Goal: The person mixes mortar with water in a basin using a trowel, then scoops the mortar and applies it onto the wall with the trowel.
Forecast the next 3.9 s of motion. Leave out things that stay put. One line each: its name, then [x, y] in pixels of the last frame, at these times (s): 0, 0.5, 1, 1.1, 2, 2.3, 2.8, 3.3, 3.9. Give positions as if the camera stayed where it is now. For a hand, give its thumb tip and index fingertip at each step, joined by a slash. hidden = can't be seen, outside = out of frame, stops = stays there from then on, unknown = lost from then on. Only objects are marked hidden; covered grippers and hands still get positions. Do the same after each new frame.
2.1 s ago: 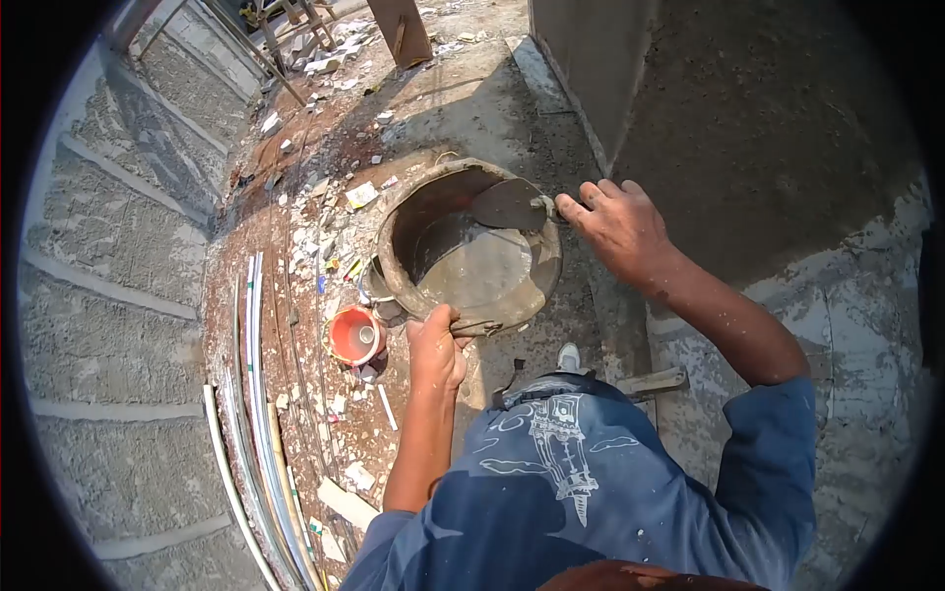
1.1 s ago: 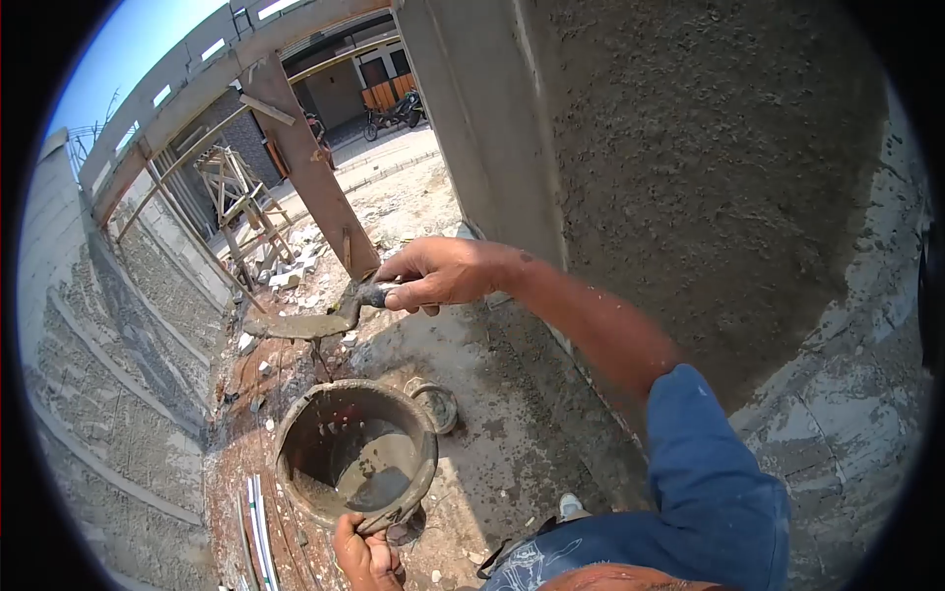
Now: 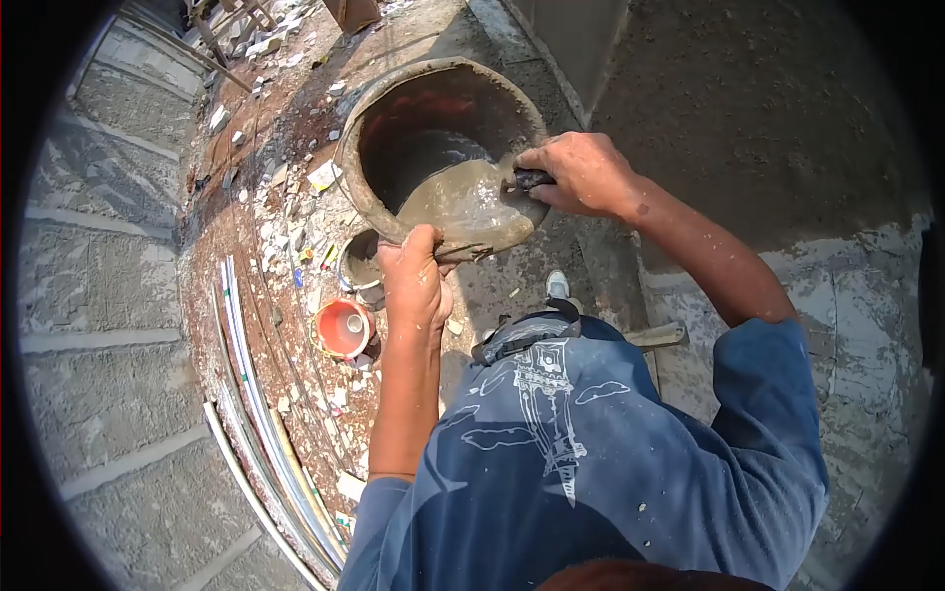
large mortar bucket: [443, 158] [397, 124] [457, 113] [479, 121] [486, 230] [465, 199] [520, 212] [570, 318] [469, 382]
steel trowel with black handle: [499, 185] [439, 27] hidden hidden [515, 257] [547, 110] hidden [605, 329] [511, 377]
left hand: [432, 231]/[429, 221] [371, 201]/[372, 199] [436, 180]/[442, 175] [445, 185]/[449, 181] [471, 305]/[474, 296] [441, 296]/[439, 297] [482, 290]/[484, 294] [530, 377]/[530, 381] [458, 431]/[454, 426]
right hand: [541, 189]/[527, 167] [514, 27]/[491, 5] unknown

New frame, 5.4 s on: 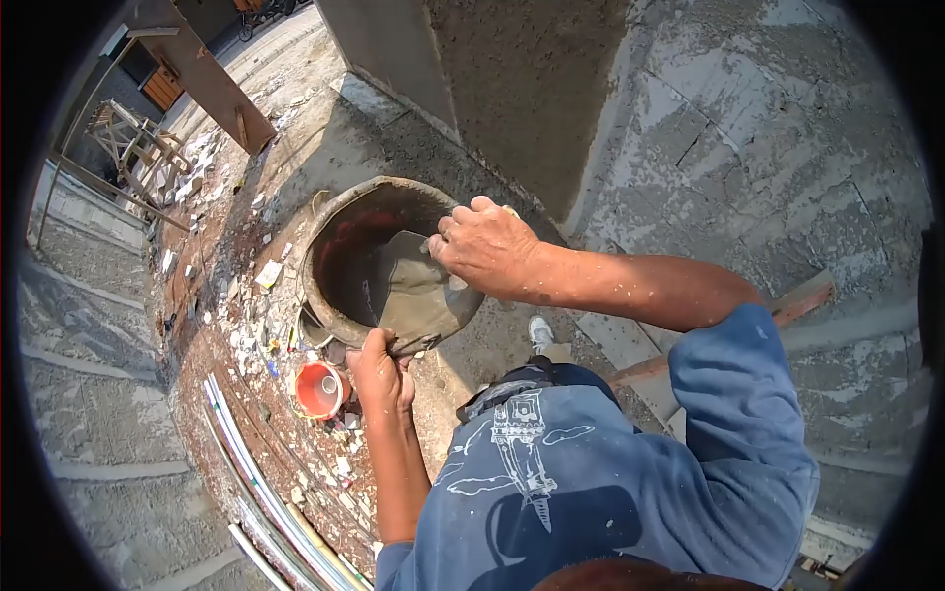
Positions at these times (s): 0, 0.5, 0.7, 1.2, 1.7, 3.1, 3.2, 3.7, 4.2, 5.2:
large mortar bucket: [391, 264] [359, 315] [349, 308] [311, 202] [337, 186] [405, 289] [413, 293] [465, 284] [470, 216] [440, 324]
steel trowel with black handle: [425, 263] [406, 297] [395, 307] [297, 118] hidden [432, 304] [439, 305] [613, 84] [499, 176] [520, 248]
left hand: [388, 329]/[384, 326] [369, 370]/[362, 368] [361, 362]/[355, 357] [313, 267]/[312, 267] [342, 231]/[344, 234] [413, 343]/[408, 336] [418, 342]/[420, 340] [461, 318]/[464, 319] [468, 261]/[446, 246] [440, 352]/[435, 354]
right hand: [456, 255]/[450, 244] [439, 278]/[421, 268] [424, 299]/[407, 279] [338, 94]/[325, 85] unknown

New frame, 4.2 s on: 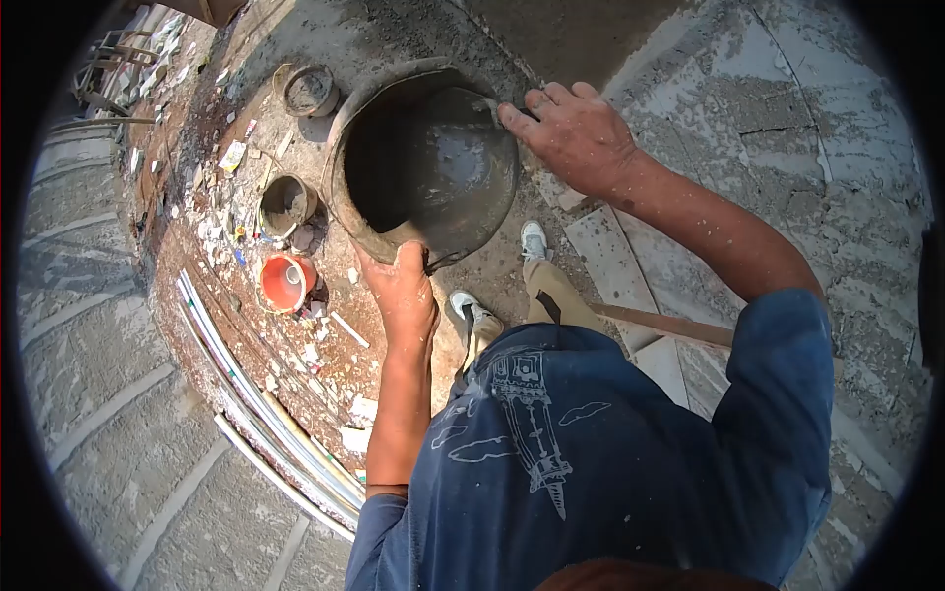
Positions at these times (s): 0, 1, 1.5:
large mortar bucket: [422, 165] [395, 257] [447, 132]
steel trowel with black handle: [475, 109] [506, 168] [514, 74]
left hand: [412, 241]/[385, 212] [389, 302]/[385, 299] [441, 177]/[425, 160]
right hand: [540, 132]/[508, 113] [543, 171]/[534, 166] [575, 98]/[554, 79]

